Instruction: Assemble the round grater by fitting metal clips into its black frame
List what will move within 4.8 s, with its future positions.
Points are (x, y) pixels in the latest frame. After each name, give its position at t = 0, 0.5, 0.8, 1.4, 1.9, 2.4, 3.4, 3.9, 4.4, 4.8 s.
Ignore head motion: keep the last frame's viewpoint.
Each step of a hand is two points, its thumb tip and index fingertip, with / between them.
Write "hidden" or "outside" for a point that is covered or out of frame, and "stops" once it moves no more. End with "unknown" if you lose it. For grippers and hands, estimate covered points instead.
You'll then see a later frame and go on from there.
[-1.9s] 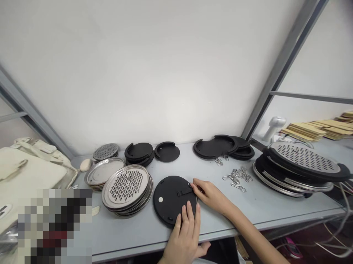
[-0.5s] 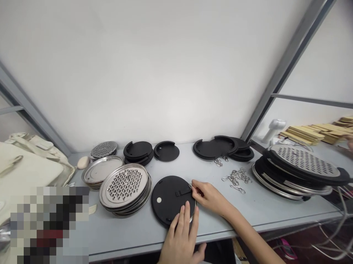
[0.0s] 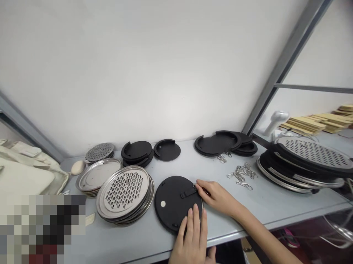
left hand: (214, 241)/(203, 213) (212, 242)/(205, 216) (213, 243)/(204, 216) (212, 243)/(205, 217) (212, 245)/(205, 218) (211, 247)/(206, 218) unknown

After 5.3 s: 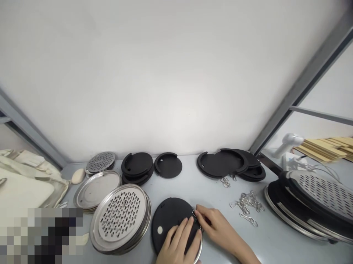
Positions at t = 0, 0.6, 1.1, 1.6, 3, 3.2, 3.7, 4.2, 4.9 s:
round grater with black frame: (176, 230) (176, 225) (177, 227) (175, 221) (174, 205) (174, 207) (174, 206) stops
small metal wire clip: (195, 214) (197, 212) (196, 212) (195, 208) (190, 190) (189, 190) (190, 188) stops
left hand: (201, 256)/(200, 231) (197, 243)/(199, 225) (197, 246)/(198, 227) (194, 242)/(197, 226) (194, 228)/(196, 204) (203, 235)/(197, 209) (205, 232)/(196, 204) (202, 230)/(196, 203) (201, 230)/(195, 203)
right hand: (196, 211)/(204, 224) (197, 211)/(201, 221) (198, 213)/(201, 222) (196, 211)/(199, 220) (189, 188)/(196, 197) (189, 188)/(197, 198) (190, 187)/(197, 194) stops

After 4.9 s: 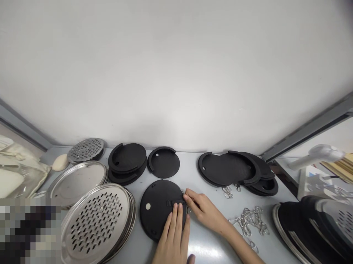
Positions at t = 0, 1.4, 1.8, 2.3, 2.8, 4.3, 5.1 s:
left hand: (189, 245)/(188, 215) (191, 245)/(188, 215) (189, 244)/(189, 215) (190, 244)/(189, 215) (191, 245)/(190, 214) (194, 247)/(190, 215) (198, 251)/(190, 214)

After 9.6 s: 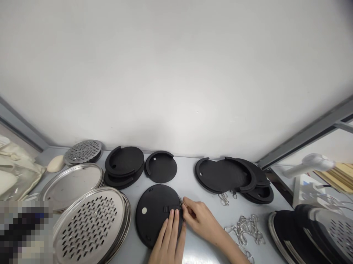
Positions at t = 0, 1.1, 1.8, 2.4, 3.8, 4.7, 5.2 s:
left hand: (192, 256)/(186, 221) (192, 258)/(187, 222) (192, 258)/(187, 221) (192, 255)/(186, 221) (188, 255)/(188, 223) (186, 254)/(185, 220) (182, 253)/(185, 220)
right hand: (183, 207)/(190, 215) (183, 207)/(191, 215) (184, 205)/(190, 214) (186, 209)/(193, 217) (188, 211)/(194, 217) (186, 208)/(195, 220) (185, 210)/(194, 221)

